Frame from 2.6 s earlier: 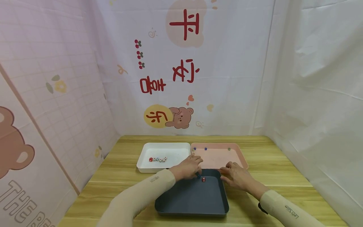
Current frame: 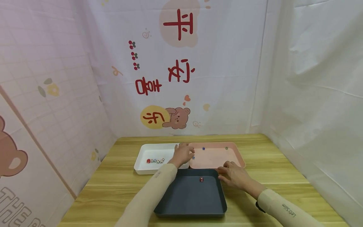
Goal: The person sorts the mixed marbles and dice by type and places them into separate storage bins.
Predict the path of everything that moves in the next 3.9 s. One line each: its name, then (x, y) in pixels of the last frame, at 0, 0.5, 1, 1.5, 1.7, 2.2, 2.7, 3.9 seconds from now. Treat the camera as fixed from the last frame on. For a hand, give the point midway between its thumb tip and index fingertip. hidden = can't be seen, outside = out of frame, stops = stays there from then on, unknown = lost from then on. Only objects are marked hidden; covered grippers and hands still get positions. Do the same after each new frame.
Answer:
red die: (201, 179) (201, 179) (201, 179) (201, 179) (201, 179) (201, 179) (202, 179) (176, 151)
left hand: (195, 155) (196, 156) (200, 164) (201, 176) (202, 179) (202, 181) (203, 181) (177, 153)

